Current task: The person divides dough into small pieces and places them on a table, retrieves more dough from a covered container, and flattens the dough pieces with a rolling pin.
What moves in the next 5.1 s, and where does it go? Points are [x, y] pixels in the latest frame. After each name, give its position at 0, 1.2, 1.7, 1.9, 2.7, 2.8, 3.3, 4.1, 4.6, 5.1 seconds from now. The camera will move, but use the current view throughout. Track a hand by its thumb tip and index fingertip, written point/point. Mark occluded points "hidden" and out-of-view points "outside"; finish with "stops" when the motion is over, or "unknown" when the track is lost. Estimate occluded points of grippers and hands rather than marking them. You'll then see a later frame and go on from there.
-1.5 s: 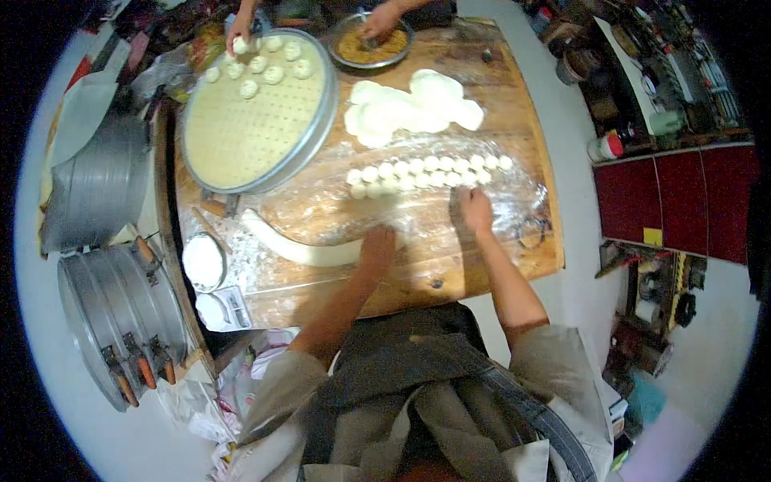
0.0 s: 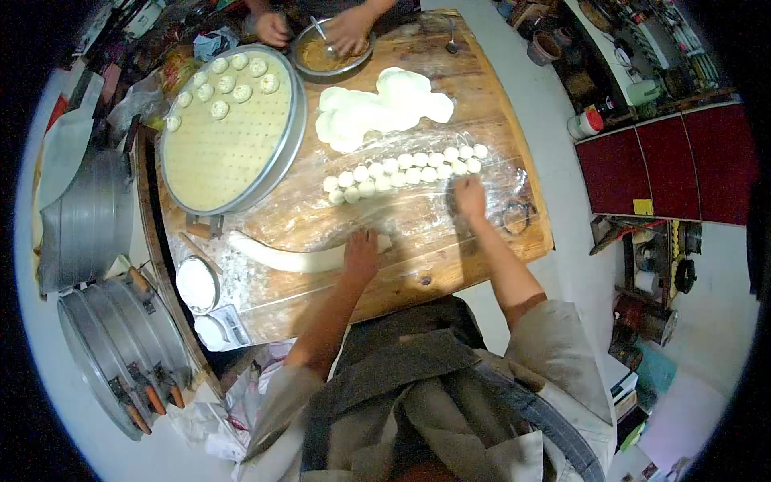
long dough log: [306, 261] [325, 252] [317, 254] [309, 255] [313, 253] [311, 252] [312, 253] [317, 251] stops
left hand: [377, 252]/[370, 233] [403, 251]/[394, 231] [380, 247]/[377, 231] [377, 242]/[372, 229] [396, 249]/[387, 227] [392, 247]/[386, 227] [378, 247]/[374, 233] [396, 250]/[388, 226] [376, 242]/[377, 233] [391, 238]/[383, 227]
right hand: [454, 177]/[461, 184] [484, 158]/[491, 162] [402, 216]/[406, 220] [378, 223]/[381, 229] [395, 199]/[411, 190] [389, 201]/[407, 191] [374, 217]/[385, 227] [414, 185]/[424, 188] [375, 220]/[387, 230] [389, 224]/[390, 228]

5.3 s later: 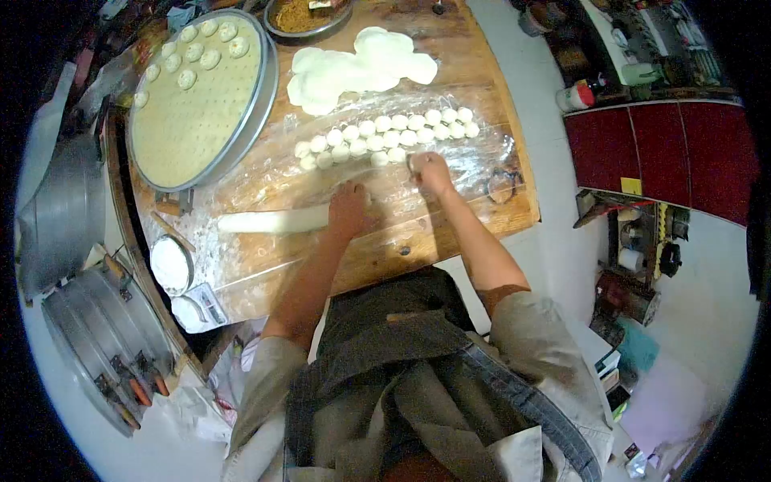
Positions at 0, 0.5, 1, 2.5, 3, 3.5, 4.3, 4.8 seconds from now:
long dough log: [292, 221] [295, 218] [288, 251] [299, 252] [294, 231] [311, 265] [291, 263] [304, 252]
left hand: [377, 208]/[361, 185] [304, 203]/[299, 206] [297, 261]/[288, 242] [247, 269]/[230, 253] [237, 242]/[224, 225] [343, 269]/[344, 249] [386, 240]/[381, 232] [399, 219]/[388, 214]
right hand: [410, 157]/[413, 160] [391, 167]/[403, 168] [293, 264]/[296, 241] [359, 256]/[365, 234] [350, 219]/[354, 198] [403, 258]/[401, 246] [378, 221]/[384, 223] [419, 181]/[420, 184]

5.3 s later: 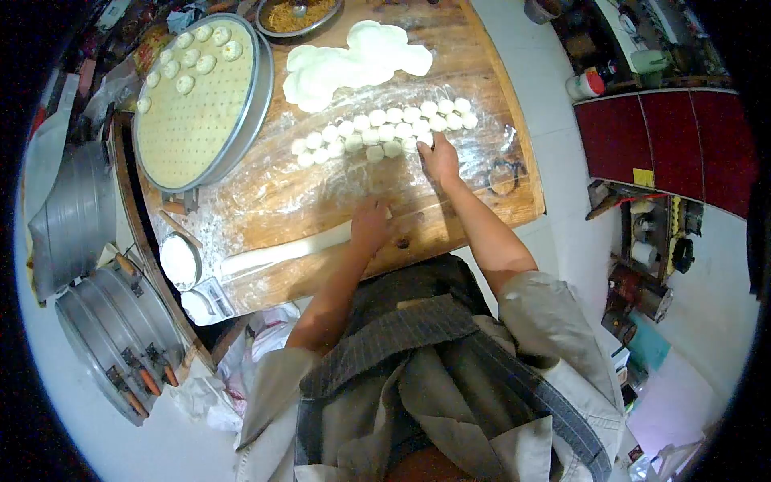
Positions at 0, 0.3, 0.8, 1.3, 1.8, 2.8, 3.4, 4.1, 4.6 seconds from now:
small dough piece: hidden hidden hidden [438, 168] [442, 136] stops
small dough piece: hidden hidden hidden hidden hidden [450, 155] [457, 136] stops
small dough piece: hidden hidden hidden hidden hidden hidden hidden [375, 214] [473, 131]
left hand: [395, 220]/[386, 202] [379, 223]/[370, 203] [370, 219]/[367, 206] [390, 202]/[379, 194] [385, 219]/[373, 202] [390, 207]/[376, 191] [360, 214]/[352, 200] [378, 207]/[367, 190] [383, 215]/[372, 195]
right hand: [419, 143]/[432, 135] [419, 157]/[436, 155] [362, 194]/[368, 200] [438, 160]/[438, 162] [438, 133]/[453, 139] [451, 144]/[456, 147] [387, 180]/[404, 186] [375, 198]/[378, 200] [472, 127]/[476, 129]

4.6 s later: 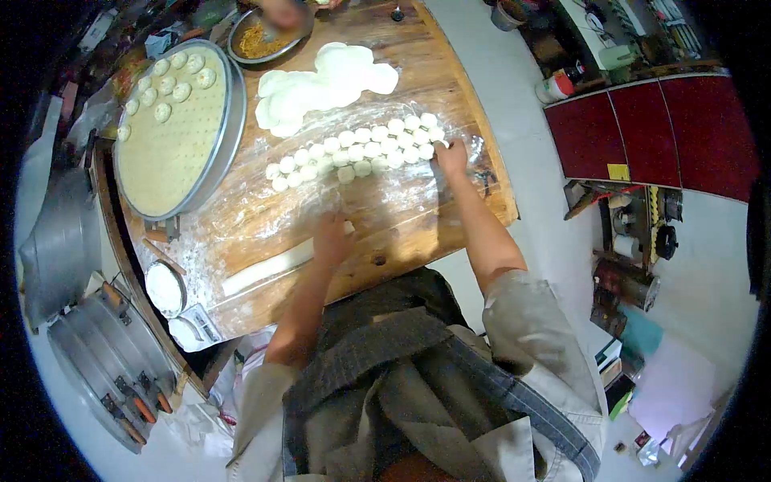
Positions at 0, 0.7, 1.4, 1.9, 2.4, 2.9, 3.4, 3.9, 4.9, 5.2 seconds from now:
long dough log: [290, 258] [275, 267] [283, 260] [283, 260] [277, 263] stops
small dough piece: hidden hidden hidden hidden hidden [331, 197] [314, 186] stops
left hand: [358, 234]/[346, 215] [325, 238]/[320, 230] [345, 240]/[335, 221] [329, 236]/[328, 222] [325, 234]/[321, 223] [340, 242]/[329, 224] [321, 242]/[320, 232] [321, 246]/[316, 234] [326, 246]/[323, 234] [314, 249]/[313, 235]
right hand: [440, 141]/[444, 142] [319, 215]/[329, 217] [327, 198]/[334, 186] [321, 198]/[338, 190] [317, 217]/[324, 218] [321, 207]/[328, 188] [311, 203]/[323, 191] [313, 220]/[324, 224] [312, 211]/[326, 200] [312, 226]/[330, 231]

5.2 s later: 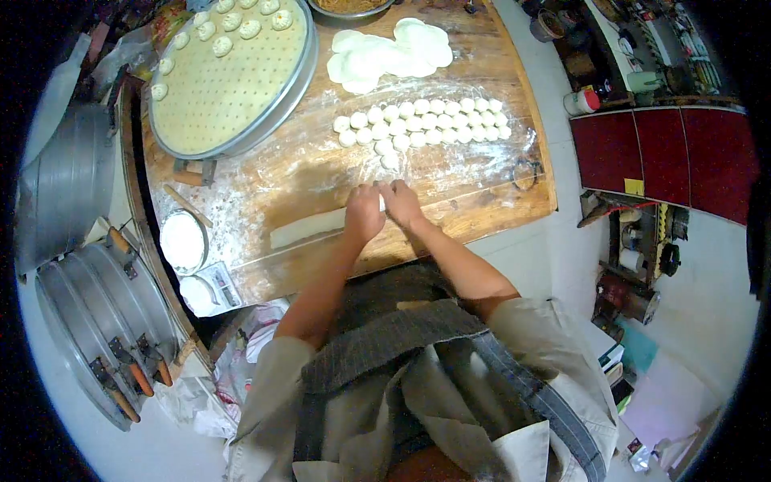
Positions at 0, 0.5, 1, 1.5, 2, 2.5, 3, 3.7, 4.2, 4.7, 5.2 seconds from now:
long dough log: [333, 221] [333, 219] [336, 219] [330, 221] [335, 219] [340, 216] [330, 221] [342, 215] [343, 215] [341, 217] [348, 216]
small dough piece: hidden [396, 201] [404, 153] stops
small dough piece: hidden hidden hidden hidden [401, 194] [422, 150] stops
left hand: [377, 208]/[379, 193] [396, 195]/[387, 193] [391, 207]/[385, 191] [375, 208]/[369, 195] [386, 192]/[378, 190] [385, 203]/[377, 184] [373, 208]/[371, 192] [395, 207]/[384, 186] [375, 207]/[372, 194] [391, 199]/[385, 192] [393, 208]/[385, 191]
right hand: [379, 184]/[391, 193] [391, 186]/[393, 191] [399, 151]/[413, 151] [371, 179]/[380, 190] [396, 184]/[398, 193] [417, 148]/[428, 151] [368, 180]/[378, 190] [440, 152]/[443, 154] [410, 167]/[423, 177] [384, 181]/[387, 189] [457, 148]/[458, 157]

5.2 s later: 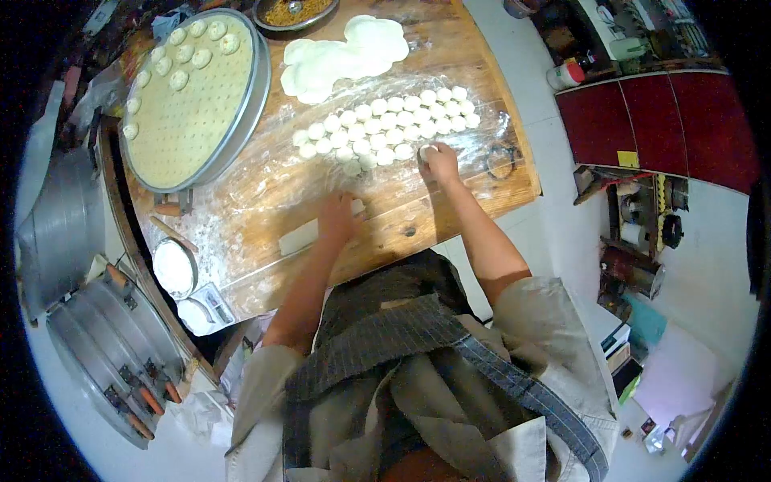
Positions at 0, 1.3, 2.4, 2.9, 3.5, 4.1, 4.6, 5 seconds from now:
long dough log: [318, 228] [318, 224] [314, 230] [327, 224] [337, 223] [323, 232] [336, 222] [347, 225]
small dough piece: hidden [405, 178] [437, 142] stops
small dough piece: hidden hidden hidden [445, 158] [452, 139] stops
small dough piece: hidden hidden hidden hidden hidden hidden [460, 160] [468, 133]
right hand: [421, 145]/[425, 152] [401, 174]/[400, 169] [345, 187]/[352, 191] [445, 155]/[445, 153] [433, 155]/[441, 161] [355, 192]/[360, 198] [463, 152]/[457, 157] [459, 130]/[469, 130]

